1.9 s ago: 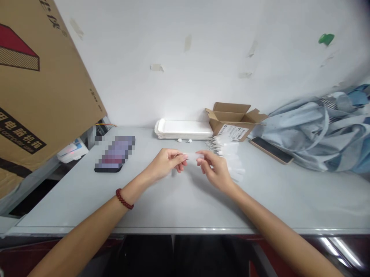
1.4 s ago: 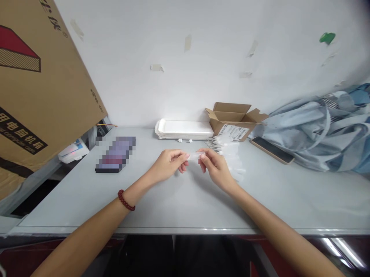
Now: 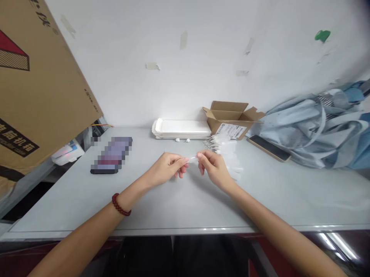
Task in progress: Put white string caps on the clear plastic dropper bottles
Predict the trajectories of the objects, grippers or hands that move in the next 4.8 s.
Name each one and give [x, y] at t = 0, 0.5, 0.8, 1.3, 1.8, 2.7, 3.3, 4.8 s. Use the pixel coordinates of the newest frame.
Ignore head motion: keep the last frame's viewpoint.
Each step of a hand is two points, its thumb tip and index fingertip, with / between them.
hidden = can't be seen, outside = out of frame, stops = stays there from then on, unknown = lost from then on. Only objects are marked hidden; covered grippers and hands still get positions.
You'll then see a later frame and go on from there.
clear plastic dropper bottle: [194, 160] [194, 161] [195, 159] [229, 143] hidden hidden hidden hidden
clear plastic dropper bottle: hidden hidden hidden hidden [167, 168] [167, 168] [180, 162] [193, 157]
white string cap: [177, 139] [177, 139] [177, 139] [177, 139] [177, 139] [173, 141] [170, 144] [184, 155]
left hand: [190, 159]/[186, 173] [185, 164]/[183, 171] [187, 162]/[188, 164] [176, 152]/[179, 148] [168, 147]/[170, 147] [173, 143]/[176, 142] [174, 145]/[173, 143] [187, 156]/[188, 154]
right hand: [198, 154]/[198, 163] [195, 156]/[201, 168] [196, 155]/[200, 163] [225, 143]/[228, 143] [232, 150]/[236, 150] [176, 181]/[171, 170] [179, 173]/[177, 170] [199, 156]/[200, 154]

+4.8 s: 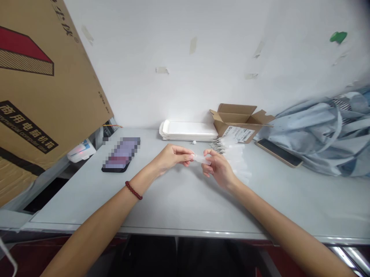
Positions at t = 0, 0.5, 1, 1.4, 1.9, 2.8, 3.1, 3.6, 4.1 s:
left hand: [194, 158]/[195, 156] [195, 154]/[196, 156] [198, 158]/[198, 159] [199, 157]/[196, 165] [197, 155]/[194, 164] [199, 156]/[195, 164] [195, 149]/[191, 163] [198, 154]/[192, 163] [197, 152]/[192, 166]
right hand: [207, 158]/[207, 157] [206, 157]/[207, 157] [207, 156]/[210, 156] [207, 156]/[210, 156] [207, 155]/[211, 156] [206, 153]/[208, 158] [198, 164]/[199, 157] stops

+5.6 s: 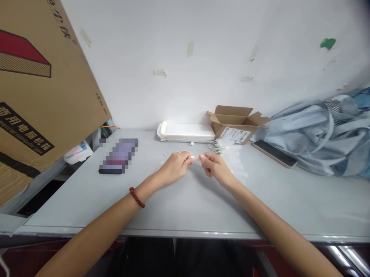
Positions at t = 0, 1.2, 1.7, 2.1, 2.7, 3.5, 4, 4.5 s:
clear plastic dropper bottle: [198, 159] [236, 142] hidden hidden hidden hidden hidden hidden
clear plastic dropper bottle: hidden hidden hidden [159, 168] [162, 168] [186, 159] stops
white string cap: [192, 143] [192, 143] [175, 143] [161, 142] [162, 144] [180, 155] stops
left hand: [193, 158]/[192, 165] [191, 151]/[193, 149] [190, 150]/[192, 153] [166, 142]/[164, 145] [168, 144]/[164, 148] [185, 154]/[183, 156] [184, 152]/[184, 155] [187, 154]/[185, 160]
right hand: [199, 154]/[206, 166] [235, 141]/[231, 139] [205, 158]/[200, 156] [180, 180]/[176, 169] [154, 177]/[161, 165] [184, 163]/[182, 154] stops

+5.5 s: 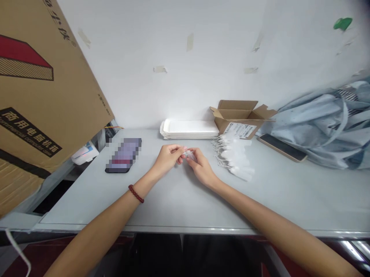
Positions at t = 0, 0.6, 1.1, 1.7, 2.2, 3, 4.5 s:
left hand: [188, 147]/[187, 155] [191, 151]/[189, 158] [190, 151]/[187, 155] [190, 152]/[189, 154] [189, 151]/[186, 152] [188, 155]/[186, 150] [186, 152]/[183, 149]

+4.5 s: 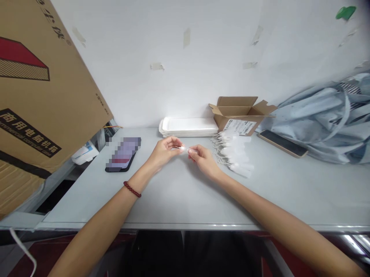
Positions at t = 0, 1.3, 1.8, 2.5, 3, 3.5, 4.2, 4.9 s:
clear plastic dropper bottle: [188, 151] [189, 150] [190, 151] [191, 150] [190, 150] [192, 153] [203, 145] [204, 144]
white string cap: [183, 148] [185, 150] [185, 150] [187, 150] [186, 149] [188, 153] [197, 145] [198, 146]
left hand: [185, 150]/[181, 147] [186, 147]/[185, 156] [189, 149]/[187, 157] [188, 147]/[188, 155] [187, 147]/[186, 158] [189, 151]/[187, 161] [185, 147]/[185, 146] [190, 153]/[189, 157]
right hand: [189, 151]/[188, 153] [191, 146]/[189, 147] [193, 148]/[191, 153] [193, 145]/[192, 152] [192, 147]/[192, 155] [191, 147]/[197, 158] [203, 138]/[205, 148] [205, 138]/[208, 147]

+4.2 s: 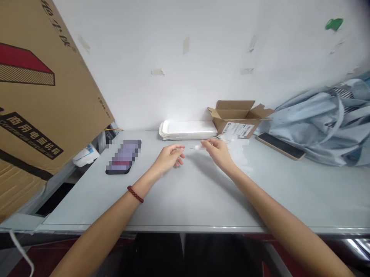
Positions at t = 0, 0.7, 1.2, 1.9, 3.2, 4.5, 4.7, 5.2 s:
left hand: [184, 149]/[185, 148] [189, 155]/[188, 159] [191, 156]/[189, 159] [192, 159]/[190, 162] [189, 156]/[189, 158] [194, 158]/[194, 163] stops

